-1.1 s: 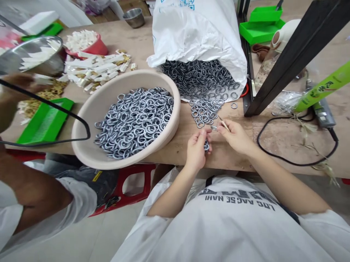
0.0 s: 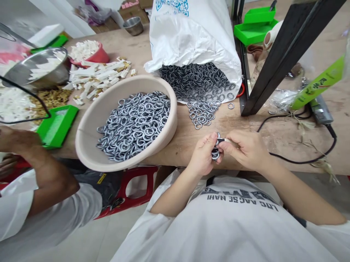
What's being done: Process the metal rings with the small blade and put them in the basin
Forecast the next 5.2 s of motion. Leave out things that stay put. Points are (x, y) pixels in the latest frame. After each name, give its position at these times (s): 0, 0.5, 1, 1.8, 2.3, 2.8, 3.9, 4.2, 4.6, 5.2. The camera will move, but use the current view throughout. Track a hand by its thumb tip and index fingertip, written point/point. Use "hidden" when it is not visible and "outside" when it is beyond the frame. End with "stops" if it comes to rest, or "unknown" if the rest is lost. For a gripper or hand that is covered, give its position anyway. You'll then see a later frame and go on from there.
small blade with white handle: (225, 140) (224, 142) (223, 109) (229, 126) (224, 136) (228, 122) (225, 133) (225, 127) (223, 139) (218, 120)
handful of metal rings: (215, 152) (215, 153) (205, 149) (211, 139) (213, 148) (215, 157) (211, 147) (214, 149) (214, 150) (203, 154)
single metal ring: (231, 106) (231, 106) (228, 117) (222, 136) (217, 133) (221, 144) hidden hidden hidden hidden
left hand: (217, 133)/(218, 145) (217, 136)/(219, 149) (209, 135)/(215, 133) (222, 135)/(220, 139) (217, 129)/(217, 140) (220, 136)/(219, 149) (213, 130)/(214, 137) (217, 130)/(217, 140) (218, 131)/(216, 140) (207, 139)/(209, 147)
right hand: (221, 146)/(224, 148) (222, 143)/(226, 149) (225, 112)/(227, 109) (222, 128)/(226, 135) (220, 140)/(224, 140) (224, 129)/(231, 137) (214, 136)/(216, 133) (221, 133)/(219, 133) (219, 144)/(221, 145) (213, 122)/(217, 125)

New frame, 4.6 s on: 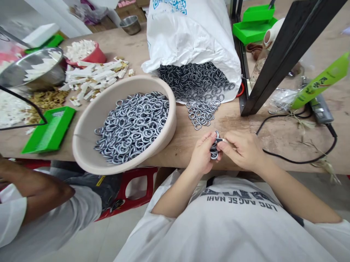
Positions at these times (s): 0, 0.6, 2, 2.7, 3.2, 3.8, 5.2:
small blade with white handle: (223, 140) (218, 121) (230, 137) (223, 133) (225, 126) (225, 127) (242, 122)
handful of metal rings: (214, 151) (203, 156) (217, 155) (214, 159) hidden hidden hidden
left hand: (218, 132)/(216, 141) (207, 141)/(209, 148) (221, 138)/(222, 146) (220, 144)/(218, 153) (138, 122)/(139, 125) (210, 89)/(199, 83) (205, 92)/(201, 94)
right hand: (220, 145)/(221, 146) (212, 123)/(217, 125) (221, 136)/(223, 141) (223, 136)/(231, 144) (226, 128)/(230, 138) (227, 128)/(228, 137) (305, 167)/(318, 172)

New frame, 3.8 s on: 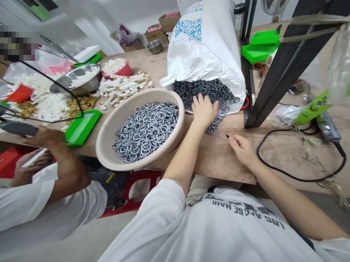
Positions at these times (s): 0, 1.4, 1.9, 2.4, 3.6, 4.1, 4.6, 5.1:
small blade with white handle: (229, 137) (245, 133) (245, 133) (245, 133) (225, 142) (227, 147) (221, 153) (219, 134)
left hand: (216, 101)/(207, 96) (212, 103)/(208, 105) (212, 117)/(209, 119) (205, 125)/(206, 121) (210, 145)/(219, 159) (214, 141)/(218, 155) (212, 142)/(214, 156) (205, 147)/(212, 149)
right hand: (229, 138)/(230, 147) (310, 185)/(327, 194) unknown

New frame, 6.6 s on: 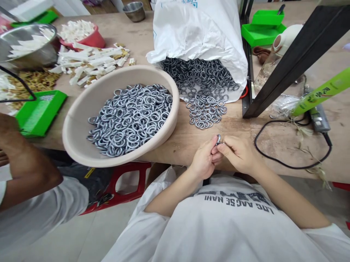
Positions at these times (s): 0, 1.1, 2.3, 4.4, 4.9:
small blade with white handle: (222, 144) (226, 130) (223, 145) (228, 124) (232, 135)
left hand: (217, 134)/(212, 152) (217, 131)/(218, 139) (218, 135)/(214, 152) (208, 261)/(202, 232) (219, 133)/(222, 138)
right hand: (218, 147)/(226, 155) (216, 130)/(220, 138) (218, 146)/(222, 151) (220, 126)/(220, 123) (220, 133)/(220, 132)

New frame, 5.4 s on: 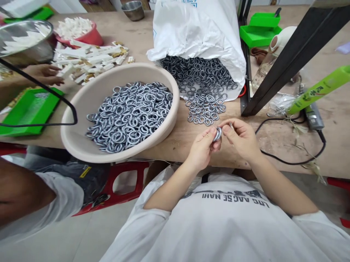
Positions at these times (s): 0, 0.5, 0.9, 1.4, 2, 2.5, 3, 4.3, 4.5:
small blade with white handle: (232, 127) (223, 137) (234, 118) (227, 126) (224, 139) (226, 130) stops
small bunch of metal rings: (217, 135) (217, 134) (223, 141) (219, 138) (217, 136) (223, 144) (214, 142) (216, 137) (215, 144)
left hand: (217, 128)/(218, 138) (217, 127)/(215, 139) (222, 132)/(220, 145) (219, 128)/(219, 143) (217, 127)/(215, 140) (218, 134)/(220, 147) (206, 136)/(208, 147) (216, 128)/(218, 141) (221, 132)/(218, 143)
right hand: (223, 129)/(220, 128) (219, 141)/(223, 148) (231, 124)/(232, 133) (222, 130)/(219, 133) (220, 141)/(225, 146) (227, 132)/(230, 143) (221, 132)/(219, 134) (219, 134)/(218, 133) (222, 132)/(221, 129)

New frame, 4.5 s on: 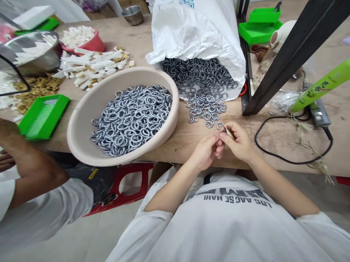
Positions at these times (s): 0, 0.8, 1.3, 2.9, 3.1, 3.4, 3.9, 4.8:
small blade with white handle: (228, 132) (226, 131) (222, 125) (211, 121) (218, 126) (226, 128) (227, 132) (222, 141)
small bunch of metal rings: (215, 145) (220, 139) (203, 136) (193, 139) (199, 136) (212, 144) (213, 147) (211, 150)
left hand: (221, 132)/(219, 144) (224, 136)/(220, 150) (204, 133)/(208, 130) (194, 130)/(199, 132) (207, 130)/(208, 132) (221, 134)/(218, 142) (219, 131)/(215, 145) (219, 135)/(214, 151)
right hand: (222, 132)/(221, 130) (227, 131)/(232, 140) (220, 128)/(221, 126) (209, 124)/(212, 125) (210, 129)/(210, 130) (218, 129)/(216, 127) (224, 134)/(223, 138) (220, 141)/(224, 148)

